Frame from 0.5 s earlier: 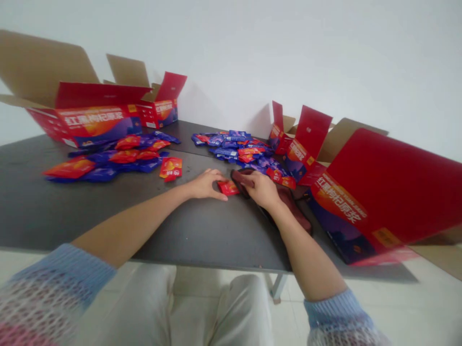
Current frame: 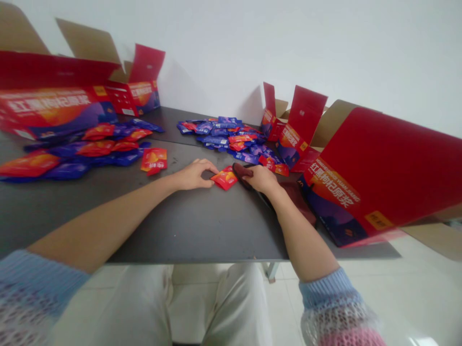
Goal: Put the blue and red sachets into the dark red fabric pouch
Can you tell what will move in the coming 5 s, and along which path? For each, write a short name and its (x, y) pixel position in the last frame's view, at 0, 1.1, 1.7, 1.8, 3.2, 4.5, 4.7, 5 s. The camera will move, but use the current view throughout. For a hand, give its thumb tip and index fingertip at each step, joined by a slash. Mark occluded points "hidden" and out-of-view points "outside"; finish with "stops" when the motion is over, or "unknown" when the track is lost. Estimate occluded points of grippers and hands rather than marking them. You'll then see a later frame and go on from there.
red sachet: (226, 178) (231, 177) (223, 201) (230, 200) (222, 191) (218, 190) (236, 174) (220, 182)
dark red fabric pouch: (286, 192) (287, 190) (254, 186) (253, 186) (268, 190) (272, 193) (262, 195) (264, 198)
left hand: (213, 183)/(219, 175) (214, 177)/(220, 176) (217, 195)/(223, 179) (216, 195)/(224, 178) (217, 200)/(223, 178) (212, 199)/(222, 176) stops
right hand: (244, 178)/(240, 173) (251, 173)/(250, 170) (228, 193)/(222, 193) (226, 196)/(220, 198) (231, 182)/(228, 178) (228, 185)/(221, 178) (220, 197)/(214, 195) (233, 199)/(229, 200)

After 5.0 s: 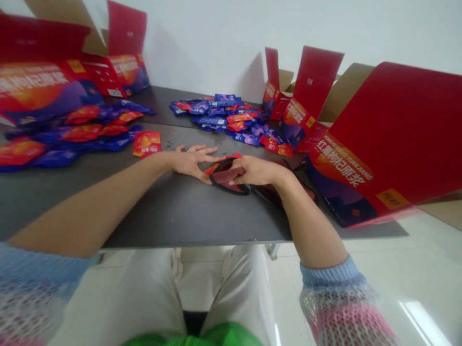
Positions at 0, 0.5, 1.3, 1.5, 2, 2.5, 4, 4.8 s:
red sachet: (219, 165) (220, 172) (219, 177) (219, 178) (230, 165) (205, 160) (203, 159) (199, 159)
dark red fabric pouch: (266, 181) (274, 174) (266, 178) (272, 175) (291, 173) (260, 168) (238, 177) (245, 176)
left hand: (210, 183)/(222, 159) (212, 184)/(220, 157) (213, 186)/(216, 171) (213, 173)/(213, 169) (234, 180)/(215, 176) (211, 145)/(210, 157) (210, 155)/(217, 154) (207, 154)/(214, 133)
right hand: (232, 183)/(229, 183) (238, 172)/(239, 173) (219, 183)/(220, 183) (225, 172)/(222, 171) (256, 150)/(257, 150) (219, 154)/(212, 144) (195, 194)/(178, 187) (194, 190)/(185, 180)

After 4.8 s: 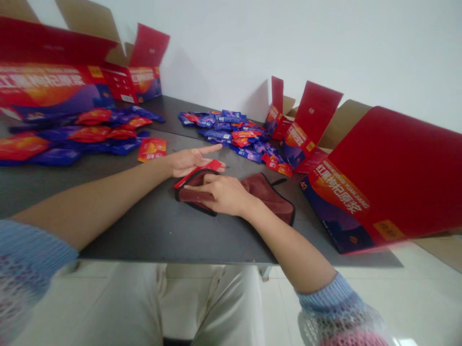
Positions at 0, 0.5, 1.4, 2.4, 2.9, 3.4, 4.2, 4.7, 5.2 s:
red sachet: (202, 170) (201, 172) (211, 167) (203, 174) (200, 183) (209, 170) (178, 199) (184, 202) (202, 175)
dark red fabric pouch: (247, 192) (245, 193) (245, 192) (247, 194) (265, 193) (240, 192) (249, 192) (260, 194) (269, 190)
left hand: (211, 166)/(220, 147) (209, 164)/(220, 157) (210, 162)/(221, 155) (212, 152)/(222, 162) (213, 152)/(225, 160) (212, 166)/(224, 160) (213, 165)/(220, 155) (214, 173)/(204, 172) unknown
right hand: (196, 202)/(187, 191) (193, 199)/(188, 199) (193, 202)/(185, 194) (199, 203)/(189, 194) (218, 173)/(213, 163) (190, 204)/(180, 194) (196, 206)/(189, 187) (198, 188)/(207, 184) (227, 164)/(226, 164)

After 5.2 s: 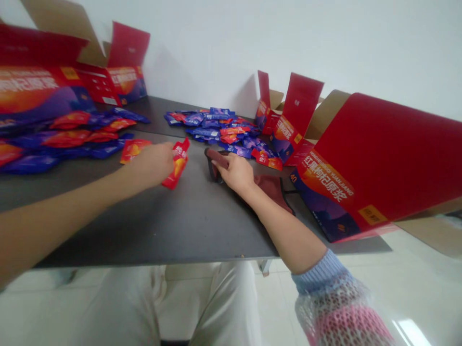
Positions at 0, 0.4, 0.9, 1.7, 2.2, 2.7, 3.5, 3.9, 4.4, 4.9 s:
red sachet: (185, 174) (198, 154) (185, 157) (189, 152) (176, 180) (174, 187) (174, 179) (182, 158) (182, 170) (175, 181)
dark red fabric pouch: (258, 185) (240, 188) (254, 185) (227, 182) (243, 182) (238, 184) (243, 186) (230, 190) (252, 189) (236, 182)
right hand: (214, 162)/(214, 162) (188, 187)/(182, 176) (204, 162)/(209, 162) (183, 192)/(171, 179) (193, 174)/(191, 160) (196, 187)/(178, 175) (195, 174)/(188, 162) (181, 197)/(165, 192) (198, 188)/(196, 182) (188, 172)/(184, 162)

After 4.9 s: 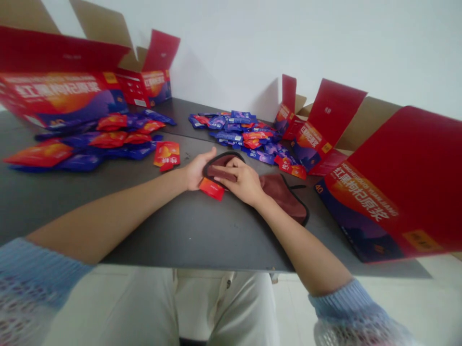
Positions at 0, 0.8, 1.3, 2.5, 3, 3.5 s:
red sachet: (212, 187) (226, 163) (244, 159) hidden hidden (66, 133)
dark red fabric pouch: (264, 189) (253, 195) (263, 189) (287, 194) (287, 194) (279, 191)
left hand: (218, 149)/(237, 163) (221, 154)/(238, 169) (223, 161)/(233, 163) (102, 133)/(99, 120) (127, 110)/(112, 81) (238, 144)/(245, 136)
right hand: (217, 177)/(213, 166) (209, 196)/(199, 183) (216, 183)/(211, 171) (245, 168)/(245, 166) (241, 169)/(242, 166) (233, 179)/(234, 172)

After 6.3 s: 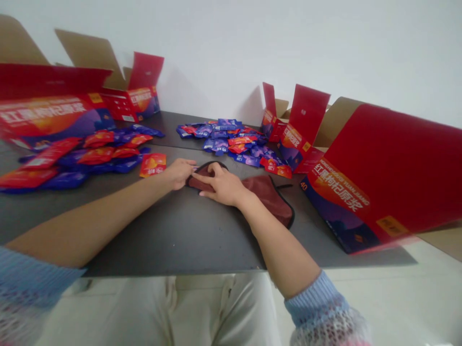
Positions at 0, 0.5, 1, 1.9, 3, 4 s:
dark red fabric pouch: (251, 193) (263, 192) (246, 187) (270, 197) (250, 190) (246, 191)
blue sachet: hidden (203, 179) (196, 182) (207, 180) (193, 181) (202, 175)
left hand: (198, 173)/(199, 163) (200, 172)/(203, 164) (200, 168)/(205, 164) (201, 169)/(206, 163) (200, 170)/(204, 161) (172, 144)/(185, 156)
right hand: (203, 194)/(193, 174) (220, 182)/(209, 180) (199, 187)/(195, 179) (229, 174)/(220, 170) (202, 191)/(200, 185) (198, 205)/(189, 202)

